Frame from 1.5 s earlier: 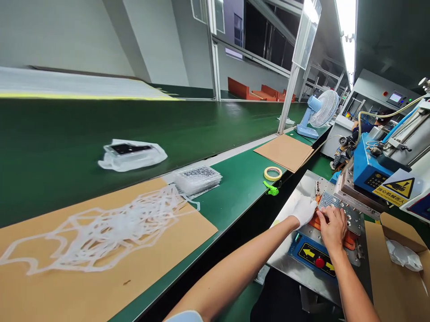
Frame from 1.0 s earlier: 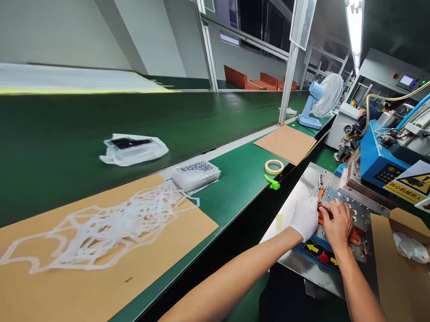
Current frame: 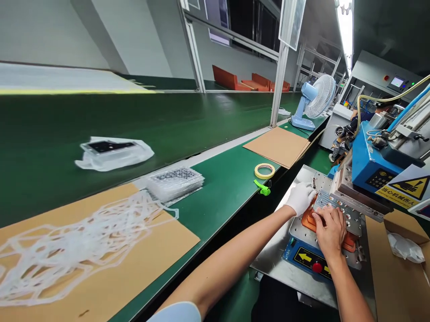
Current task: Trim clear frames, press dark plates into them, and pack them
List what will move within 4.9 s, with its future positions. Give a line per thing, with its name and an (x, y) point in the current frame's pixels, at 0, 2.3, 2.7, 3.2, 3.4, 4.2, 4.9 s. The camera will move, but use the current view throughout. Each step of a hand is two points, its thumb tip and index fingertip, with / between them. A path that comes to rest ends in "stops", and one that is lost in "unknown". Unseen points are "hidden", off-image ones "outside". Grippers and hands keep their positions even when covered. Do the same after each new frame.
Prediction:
white protective bag: hidden (400, 250) outside outside outside outside outside
right hand: (315, 212)/(317, 209) (396, 249)/(399, 251) outside outside/(296, 296) outside unknown

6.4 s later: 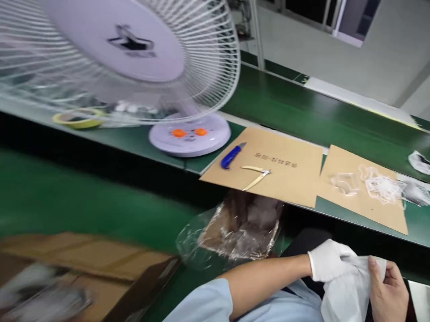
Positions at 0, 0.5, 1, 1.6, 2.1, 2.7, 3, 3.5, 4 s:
white protective bag: (349, 290) (255, 218) hidden hidden hidden hidden hidden hidden hidden
thin white gasket outline: hidden hidden hidden hidden hidden hidden (385, 161) (385, 246) (362, 250)
left hand: (358, 276)/(357, 265) (261, 212)/(255, 216) (275, 225)/(276, 227) (344, 190)/(344, 181) (335, 189)/(341, 189) (335, 186)/(343, 183) (334, 182)/(344, 174) (393, 238)/(383, 242) (351, 255)/(357, 234)
right hand: (369, 256)/(372, 264) (358, 270)/(357, 273) (372, 218)/(369, 220) (376, 189)/(375, 189) (372, 178)/(370, 178) (364, 165)/(365, 168) (394, 159)/(390, 165) (391, 233)/(389, 237) (371, 252)/(368, 235)

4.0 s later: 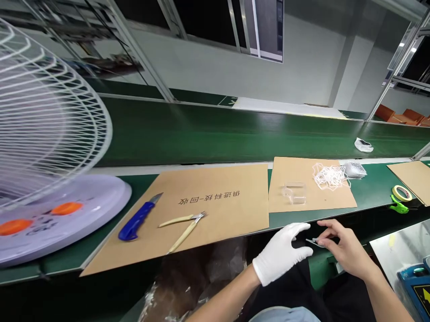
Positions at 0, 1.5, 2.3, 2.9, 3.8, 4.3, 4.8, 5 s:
thin white gasket outline: (314, 241) (303, 222) (300, 198) (294, 190) stops
left hand: (309, 251)/(312, 228) (295, 222)/(289, 218) (298, 201)/(299, 187) (288, 186)/(289, 188) stops
right hand: (320, 238)/(317, 224) (305, 213)/(304, 214) (302, 193)/(300, 195) (300, 185)/(303, 185) (298, 181)/(300, 181) (298, 181)/(300, 181) (298, 184)/(301, 181) (300, 194)/(304, 186)

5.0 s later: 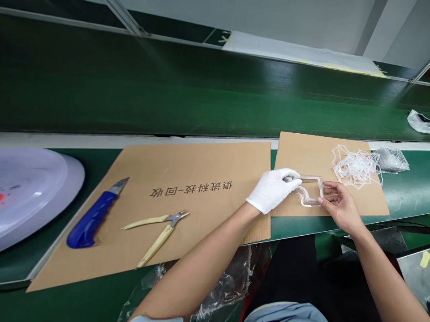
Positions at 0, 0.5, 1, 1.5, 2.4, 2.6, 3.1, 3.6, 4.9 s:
left hand: (299, 182)/(300, 181) (299, 183)/(299, 182) (300, 177)/(300, 173) (299, 178)/(299, 174) (299, 178)/(300, 175) (299, 178)/(300, 175) (299, 178)/(299, 175) (299, 178)/(300, 171) (315, 176)/(317, 177)
right hand: (318, 197)/(323, 184) (310, 197)/(321, 180) (311, 196)/(324, 177) (319, 180)/(314, 169) (314, 177)/(320, 177) (316, 176)/(321, 178) (320, 181)/(320, 175) stops

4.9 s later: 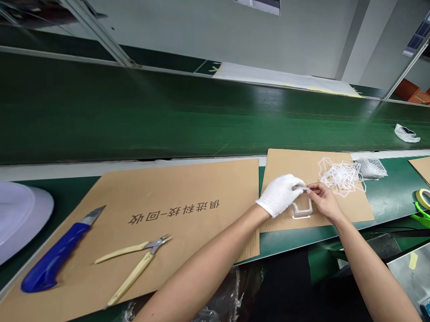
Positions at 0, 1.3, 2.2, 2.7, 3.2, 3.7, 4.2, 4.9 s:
left hand: (302, 188)/(304, 189) (281, 189)/(288, 190) (289, 196)/(292, 188) (291, 198)/(294, 188) (289, 202)/(294, 191) (290, 205)/(296, 193) (294, 208)/(300, 207) (291, 209)/(301, 216)
right hand: (307, 190)/(307, 188) (293, 187)/(301, 191) (296, 199)/(303, 190) (301, 206)/(301, 208) (299, 209)/(298, 210) (298, 210)/(297, 208) (296, 215)/(295, 215) (307, 220)/(300, 219)

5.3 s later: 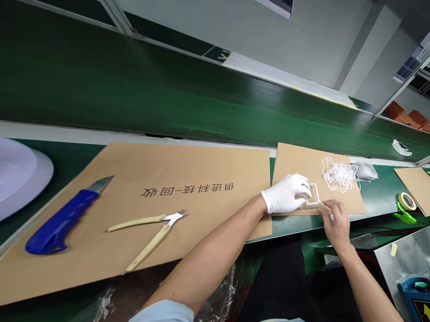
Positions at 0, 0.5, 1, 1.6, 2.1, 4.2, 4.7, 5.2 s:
translucent patterned plate: hidden hidden hidden hidden hidden hidden (361, 298) (348, 285)
left hand: (301, 199)/(310, 201) (299, 187)/(305, 182) (299, 190)/(301, 185) (298, 185)/(298, 188) (300, 185)/(296, 191) unknown
right hand: (322, 208)/(322, 202) (317, 207)/(315, 200) (307, 206)/(303, 199) (313, 196)/(314, 188) (313, 196)/(313, 187) (429, 288)/(396, 263) (379, 278)/(369, 287) (370, 288)/(356, 286)

